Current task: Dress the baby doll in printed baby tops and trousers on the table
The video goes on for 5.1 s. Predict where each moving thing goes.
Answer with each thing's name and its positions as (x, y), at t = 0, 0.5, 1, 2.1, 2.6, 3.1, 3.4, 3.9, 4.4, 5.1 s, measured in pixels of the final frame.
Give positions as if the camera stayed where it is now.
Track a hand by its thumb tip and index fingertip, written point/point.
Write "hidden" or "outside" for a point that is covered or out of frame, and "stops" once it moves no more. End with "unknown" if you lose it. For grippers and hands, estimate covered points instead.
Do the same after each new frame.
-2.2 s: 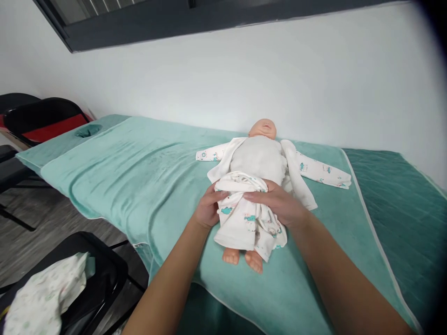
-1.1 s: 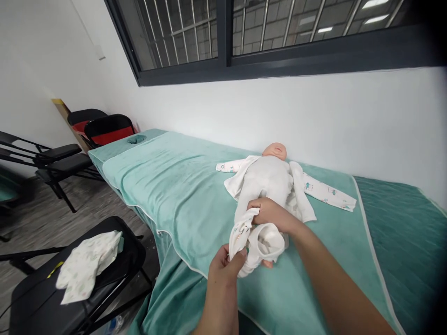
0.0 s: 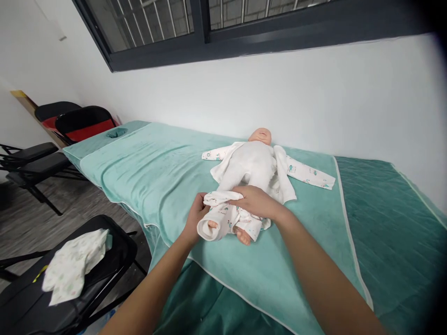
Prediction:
white printed baby trousers: (230, 217) (232, 211) (236, 206) (234, 203) (234, 203) (234, 203) (234, 203) (234, 203) (232, 203) (234, 199)
white printed baby top: (261, 169) (261, 169) (261, 169) (250, 168) (252, 167) (252, 170) (252, 170) (254, 167) stops
left hand: (215, 202)/(212, 201) (218, 190)/(216, 185) (219, 187)/(219, 178) (215, 163)/(213, 163) (218, 159)/(214, 162) (203, 158)/(201, 159) (202, 164)/(202, 161) (223, 174)/(222, 176) (222, 179)/(217, 179) (222, 170)/(218, 174)
right hand: (229, 200)/(230, 203) (234, 204)/(232, 200) (237, 194)/(237, 194) (297, 167)/(301, 166) (276, 178)/(278, 181) (306, 184)/(313, 184) (315, 192)/(319, 194) (264, 197)/(266, 201) (258, 202)/(263, 204) (264, 190)/(269, 195)

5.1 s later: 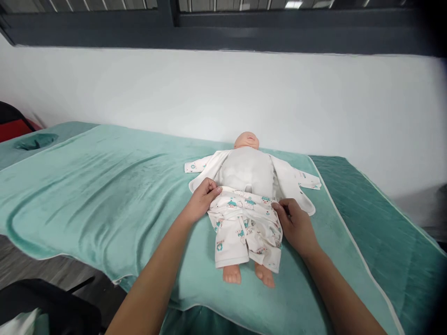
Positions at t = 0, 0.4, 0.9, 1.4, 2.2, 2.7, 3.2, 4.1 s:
white printed baby trousers: (246, 225) (246, 219) (249, 220) (248, 220) (248, 221) (254, 221) (251, 221) (250, 219)
left hand: (221, 188)/(215, 192) (221, 186)/(215, 190) (222, 188)/(223, 190) (221, 199)/(224, 190) (222, 201)/(223, 194) (223, 206)/(228, 199) (224, 200)/(224, 198) (225, 192)/(222, 191)
right hand: (274, 206)/(276, 208) (270, 186)/(274, 191) (271, 194)/(271, 198) (269, 208)/(267, 201) (268, 201)/(263, 199) (268, 197)/(260, 189) (266, 204)/(259, 193) (267, 197)/(267, 193)

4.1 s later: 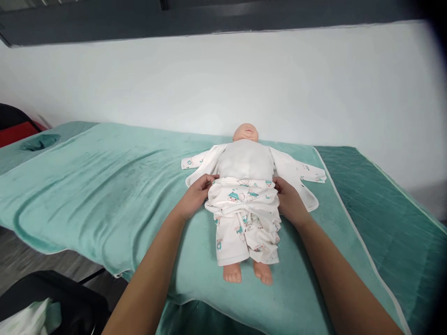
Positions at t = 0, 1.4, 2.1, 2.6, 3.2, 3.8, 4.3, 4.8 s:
white printed baby trousers: (244, 216) (244, 217) (245, 211) (244, 210) (244, 212) (244, 213) (246, 211) (252, 211)
left hand: (219, 189)/(216, 187) (230, 186)/(228, 182) (230, 155)/(226, 159) (222, 156)/(219, 160) (216, 165)/(217, 160) (223, 170)/(223, 169) (228, 173)/(232, 167) (224, 173)/(231, 166)
right hand: (265, 193)/(265, 188) (262, 194)/(267, 190) (262, 161)/(266, 164) (269, 163)/(270, 166) (271, 176)/(270, 170) (263, 177)/(267, 173) (262, 174)/(264, 168) (264, 173)/(263, 164)

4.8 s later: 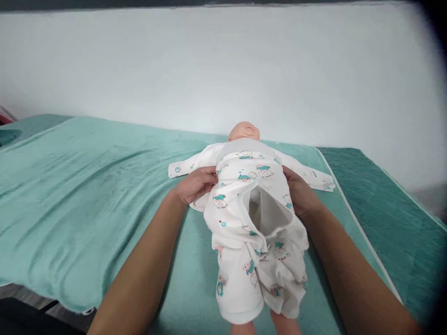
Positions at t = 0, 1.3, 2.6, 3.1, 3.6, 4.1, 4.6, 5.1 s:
white printed baby trousers: (256, 231) (243, 226) (249, 228) (249, 228) (251, 229) (250, 230) (253, 221) (250, 217)
left hand: (221, 183)/(230, 173) (231, 181)/(234, 168) (227, 173)/(223, 166) (223, 161)/(224, 157) (230, 166)/(230, 166) (228, 160)/(227, 161) (231, 146)/(228, 150) (231, 142)/(228, 147)
right hand: (270, 183)/(268, 171) (261, 180)/(259, 173) (271, 175)/(266, 176) (272, 173)/(270, 166) (271, 167)/(271, 165) (263, 170)/(267, 169) (256, 146)/(263, 152) (258, 144)/(262, 151)

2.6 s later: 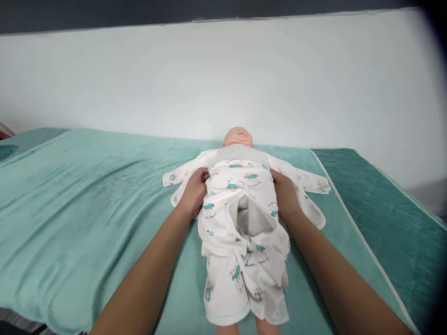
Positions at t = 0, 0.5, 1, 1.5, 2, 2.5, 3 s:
white printed baby trousers: (244, 237) (244, 238) (245, 240) (244, 240) (249, 229) (246, 225) (243, 222)
left hand: (220, 181)/(216, 175) (214, 170)/(216, 165) (222, 175)/(221, 174) (220, 169)/(220, 170) (223, 154)/(221, 158) (224, 149)/(221, 154) (220, 160)/(229, 153)
right hand: (264, 181)/(260, 183) (265, 179)/(263, 171) (263, 174)/(263, 171) (255, 177)/(260, 176) (249, 152)/(256, 158) (251, 150)/(255, 157) (259, 157)/(251, 155)

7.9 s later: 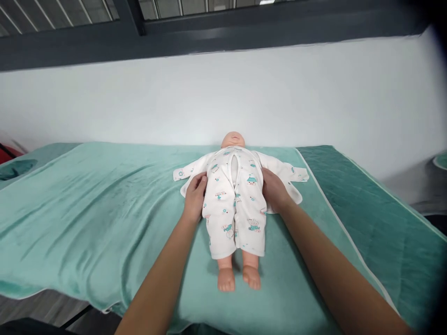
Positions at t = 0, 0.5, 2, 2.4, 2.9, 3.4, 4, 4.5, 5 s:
white printed baby trousers: (235, 203) (234, 207) (234, 209) (235, 222) (235, 214) (233, 217) (233, 217) (233, 217) (240, 213)
baby doll: (235, 189) (233, 198) (233, 198) (233, 198) (233, 198) (233, 198) (233, 198) (233, 198) (237, 197)
left hand: (206, 177)/(209, 173) (205, 208)/(207, 209) (203, 194)/(204, 193) (203, 194)/(204, 193) (203, 194)/(204, 193) (202, 194)/(204, 193) (203, 194)/(203, 193) (205, 196)/(207, 191) (225, 211)/(230, 200)
right hand: (258, 168)/(252, 166) (244, 256)/(240, 235) (263, 256)/(256, 255) (267, 279)/(266, 285) (233, 272)/(224, 267) (235, 260)/(231, 261) (224, 157)/(225, 154) (252, 186)/(251, 170) (256, 221)/(249, 207)

